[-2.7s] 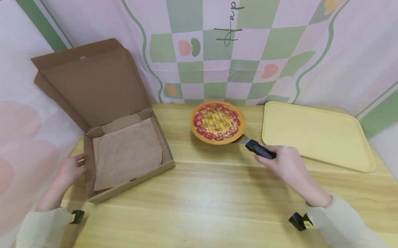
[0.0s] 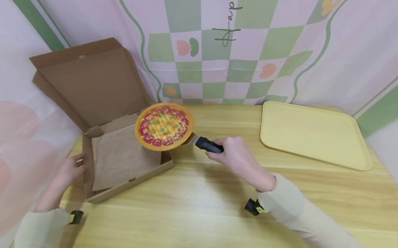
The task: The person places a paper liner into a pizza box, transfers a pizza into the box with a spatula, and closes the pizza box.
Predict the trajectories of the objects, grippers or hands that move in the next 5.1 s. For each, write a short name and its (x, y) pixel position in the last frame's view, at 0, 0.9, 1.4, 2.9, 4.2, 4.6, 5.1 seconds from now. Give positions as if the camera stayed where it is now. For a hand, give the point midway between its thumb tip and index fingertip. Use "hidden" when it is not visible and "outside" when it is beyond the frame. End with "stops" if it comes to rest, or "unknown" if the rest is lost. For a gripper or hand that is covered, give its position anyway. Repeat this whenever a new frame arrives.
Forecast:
toy pizza: (164, 127) (162, 127) (161, 128) (149, 136) stops
metal spatula with black handle: (202, 143) (202, 143) (202, 143) (184, 147) (179, 145) (182, 146) (187, 146)
left hand: (92, 159) (110, 150) (119, 146) stops
right hand: (219, 154) (218, 154) (218, 153) (199, 156) (194, 153) (199, 153) (204, 154)

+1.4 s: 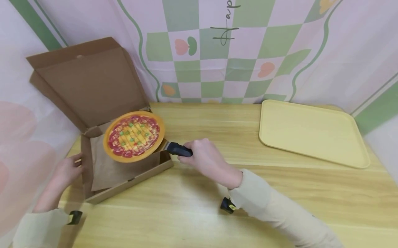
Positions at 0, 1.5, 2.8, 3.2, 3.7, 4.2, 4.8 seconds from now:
toy pizza: (134, 136) (124, 146) (122, 149) stops
metal spatula with black handle: (173, 148) (157, 153) (152, 153) (155, 153) (160, 153) (166, 154) (173, 154)
right hand: (190, 156) (173, 161) (168, 158) (173, 158) (177, 158) (185, 160) (191, 161)

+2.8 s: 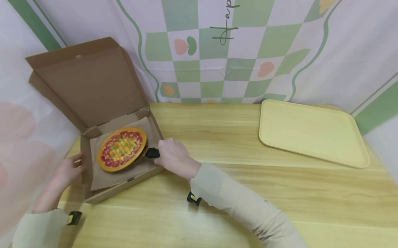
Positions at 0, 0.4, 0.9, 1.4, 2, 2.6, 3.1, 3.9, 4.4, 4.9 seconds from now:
metal spatula with black handle: (152, 153) (155, 153) (159, 153) (166, 154) (172, 154) (178, 154) (182, 153) (201, 141) (214, 139) (230, 137)
right hand: (168, 159) (172, 158) (177, 158) (185, 160) (191, 161) (200, 162) (202, 163) (216, 153) (228, 148) (245, 144)

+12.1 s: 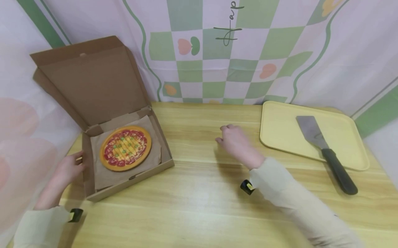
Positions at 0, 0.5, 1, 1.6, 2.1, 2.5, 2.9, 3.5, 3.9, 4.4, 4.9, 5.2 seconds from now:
right hand: (228, 135) (209, 133) (189, 126) (173, 123) (168, 126) (168, 128) (169, 129) stops

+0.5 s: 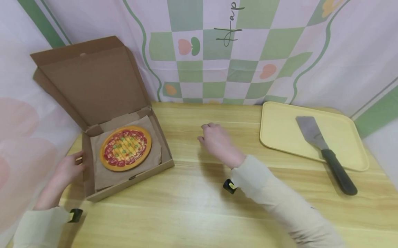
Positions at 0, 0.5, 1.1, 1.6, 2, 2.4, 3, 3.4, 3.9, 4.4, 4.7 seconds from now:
right hand: (209, 133) (189, 126) (173, 124) (168, 126) (168, 128) (169, 129) stops

